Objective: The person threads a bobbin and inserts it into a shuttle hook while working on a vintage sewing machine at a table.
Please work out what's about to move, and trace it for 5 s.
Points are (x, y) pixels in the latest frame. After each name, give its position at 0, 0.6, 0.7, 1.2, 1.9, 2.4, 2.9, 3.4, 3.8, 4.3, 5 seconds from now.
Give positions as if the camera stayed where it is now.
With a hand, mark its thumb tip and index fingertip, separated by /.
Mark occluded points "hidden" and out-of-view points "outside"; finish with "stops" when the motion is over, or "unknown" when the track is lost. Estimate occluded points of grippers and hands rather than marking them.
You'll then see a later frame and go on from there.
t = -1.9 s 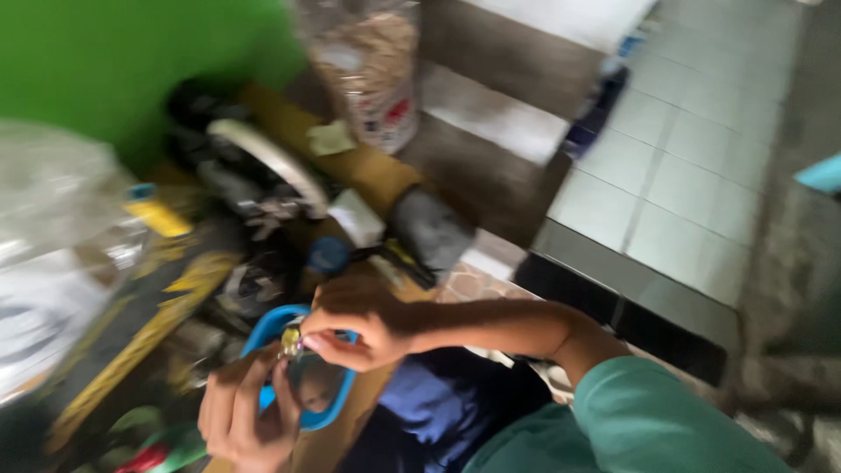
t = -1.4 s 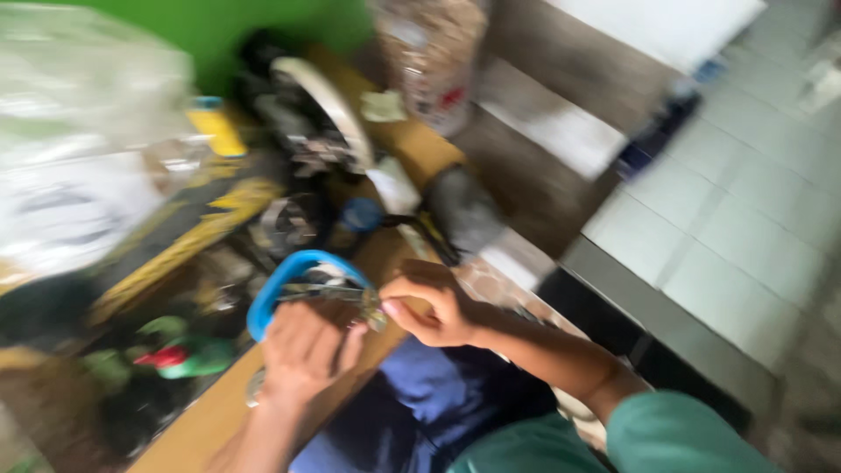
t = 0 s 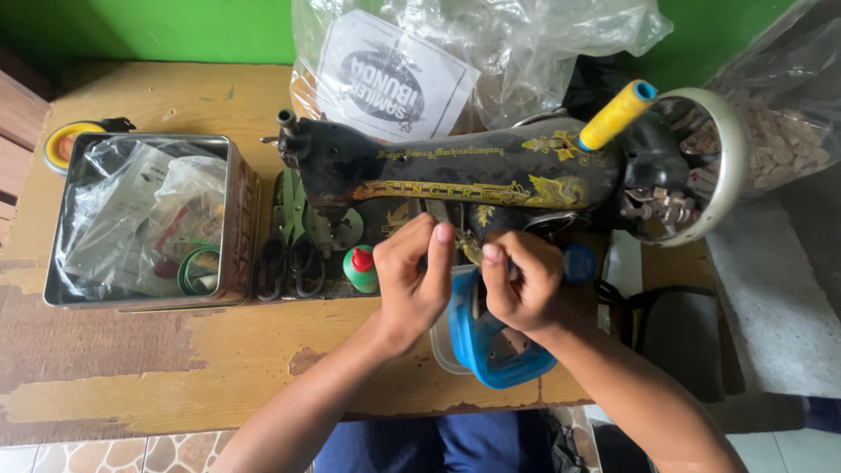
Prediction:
beaded brooch with gold wings: (469, 244) (469, 238) (473, 235) (478, 242) (479, 230) (497, 232) (515, 255) (514, 253) (522, 254) (525, 254) (526, 260)
left hand: (447, 222)/(432, 257) (453, 228)/(448, 238) (455, 235)/(451, 235) (461, 241)/(460, 248) (461, 239)/(460, 230) (485, 249)/(474, 224) (501, 255)/(509, 234) (508, 263)/(510, 234) (508, 264)/(514, 230) (506, 262)/(489, 243) (509, 261)/(512, 235)
right hand: (491, 243)/(490, 257) (483, 241)/(481, 250) (485, 244)/(484, 251) (485, 260)/(488, 246) (489, 249)/(490, 232) (518, 244)/(513, 235) (529, 266)/(523, 255) (525, 276)/(533, 251) (540, 261)/(539, 253) (547, 266)/(552, 252) (544, 278)/(550, 259)

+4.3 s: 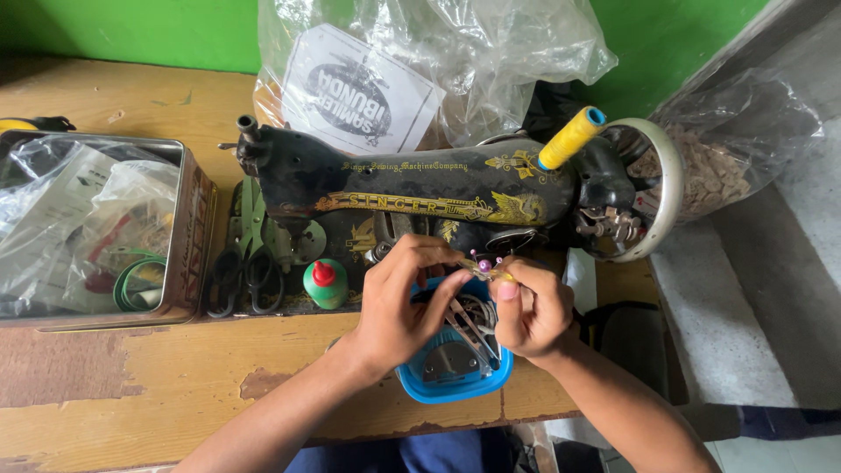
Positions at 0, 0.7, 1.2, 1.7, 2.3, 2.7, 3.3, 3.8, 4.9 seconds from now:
beaded brooch with gold wings: (485, 269) (486, 276) (489, 271) (486, 270) (489, 271) (472, 268) (464, 264) (465, 261) (477, 271)
left hand: (467, 277)/(450, 259) (469, 276)/(472, 251) (471, 278)/(467, 255) (468, 279)/(463, 267) (468, 277)/(459, 274) (446, 264)/(445, 265) (442, 260)/(439, 264) (459, 273)/(446, 255) (467, 284)/(462, 253)
right hand: (506, 281)/(510, 268) (503, 293)/(509, 275) (507, 284)/(524, 264) (507, 273)/(516, 258) (511, 274)/(513, 261) (478, 284)/(489, 259) (467, 285)/(477, 257) (478, 284)/(483, 256) (480, 298)/(495, 271)

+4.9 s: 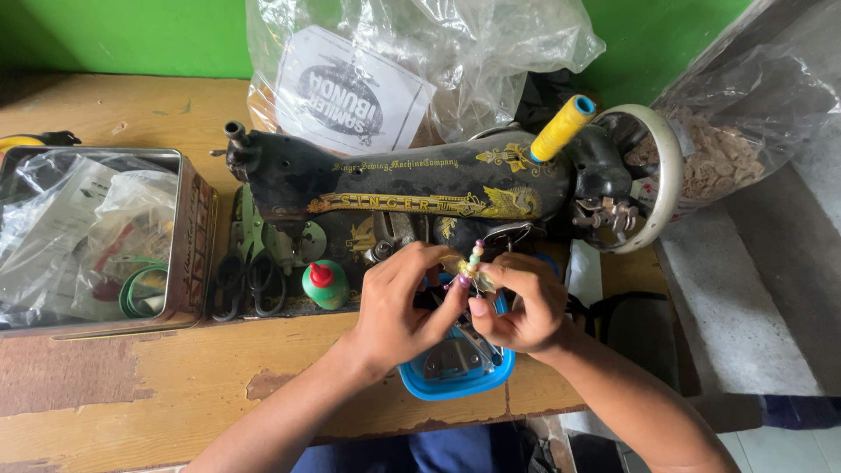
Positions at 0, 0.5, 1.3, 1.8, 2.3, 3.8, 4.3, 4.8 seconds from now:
beaded brooch with gold wings: (470, 268) (469, 274) (469, 273) (477, 264) (469, 268) (465, 282) (470, 271) (454, 254)
left hand: (462, 281)/(453, 251) (465, 290)/(463, 230) (475, 290)/(456, 263) (469, 279)/(456, 269) (466, 282)/(445, 279) (455, 279)/(448, 273) (459, 276)/(451, 277) (442, 257)/(435, 247)
right hand: (476, 294)/(490, 267) (485, 290)/(486, 274) (484, 276)/(486, 269) (500, 272)/(498, 262) (482, 278)/(489, 271) (472, 290)/(480, 262) (484, 275)/(485, 263) (476, 280)/(490, 254)

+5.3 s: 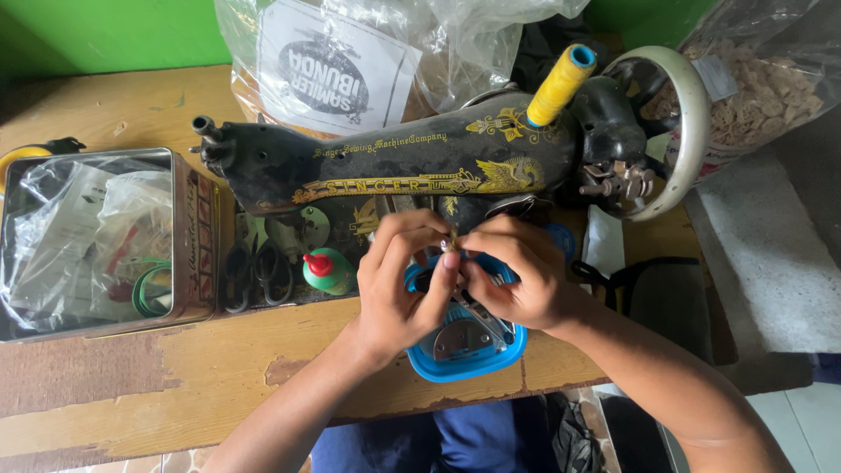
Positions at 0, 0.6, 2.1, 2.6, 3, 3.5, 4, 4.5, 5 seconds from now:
beaded brooch with gold wings: (449, 243) (460, 256) (479, 250) (480, 253) (478, 258) (474, 262) (463, 254) (473, 255) (471, 262)
left hand: (452, 249)/(442, 234) (457, 259)/(442, 239) (464, 264)/(452, 262) (458, 258)/(455, 237) (447, 267)/(463, 241) (463, 268)/(460, 250) (457, 261)/(448, 237) (470, 270)/(457, 244) (467, 274)/(458, 248)
right hand: (462, 262)/(468, 237) (455, 267)/(477, 244) (480, 258)/(493, 250) (476, 262)/(483, 251) (471, 267)/(477, 256) (461, 269)/(470, 259) (462, 263)/(470, 244) (485, 257)/(487, 259) (477, 266)/(487, 273)

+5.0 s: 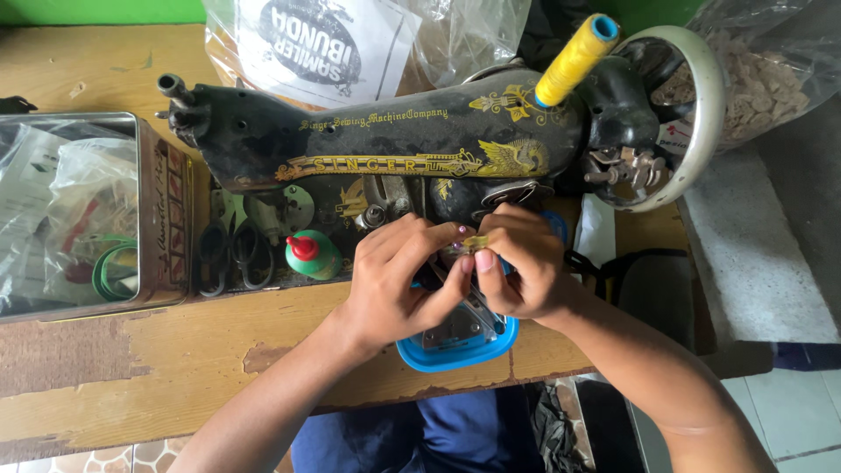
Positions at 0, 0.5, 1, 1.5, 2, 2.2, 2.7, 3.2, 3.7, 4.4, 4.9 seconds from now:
left hand: (466, 257)/(459, 230) (461, 252)/(454, 224) (455, 242)/(439, 213) (462, 247)/(436, 255) (468, 257)/(440, 251) (466, 254)/(441, 237) (459, 245)/(435, 223) (458, 244)/(429, 193) (461, 245)/(456, 200) (466, 244)/(458, 209) (461, 247)/(469, 210)
right hand: (477, 249)/(485, 257) (470, 254)/(473, 252) (460, 252)/(471, 244) (475, 245)/(477, 240) (474, 250)/(486, 258) (465, 246)/(481, 234) (476, 252)/(483, 257) (467, 251)/(478, 242) stops

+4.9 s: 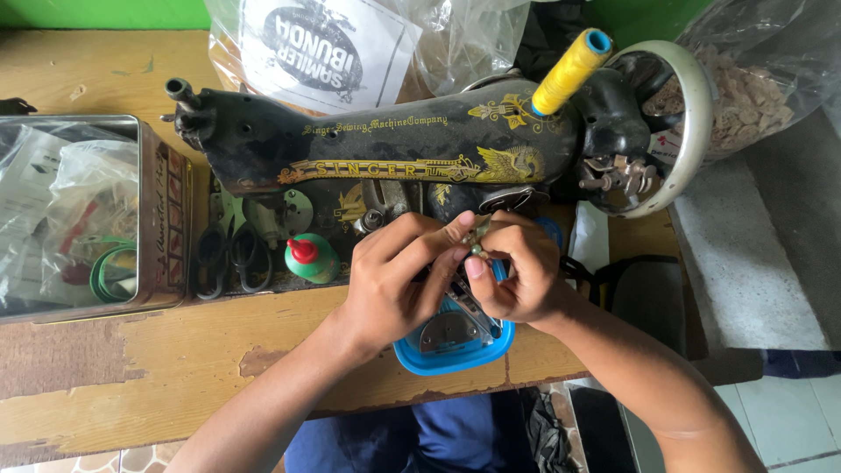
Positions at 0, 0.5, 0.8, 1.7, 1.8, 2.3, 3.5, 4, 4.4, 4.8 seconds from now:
beaded brooch with gold wings: (474, 239) (471, 238) (468, 237) (467, 235) (466, 233) (459, 243) (432, 234) (430, 229) (430, 231) (438, 239)
left hand: (459, 251)/(468, 214) (460, 249)/(464, 198) (460, 249)/(457, 195) (463, 250)/(457, 197) (460, 247)/(445, 200) (438, 236)/(432, 228) (421, 227)/(416, 222) (424, 229)/(412, 219) (427, 231)/(414, 222) (433, 236)/(420, 229)
right hand: (469, 258)/(481, 248) (468, 254)/(481, 247) (468, 252)/(479, 245) (475, 252)/(483, 236) (477, 251)/(484, 232) (474, 250)/(477, 228) (458, 251)/(467, 255) (451, 255)/(460, 256) (453, 253)/(458, 249) (451, 256)/(454, 251)

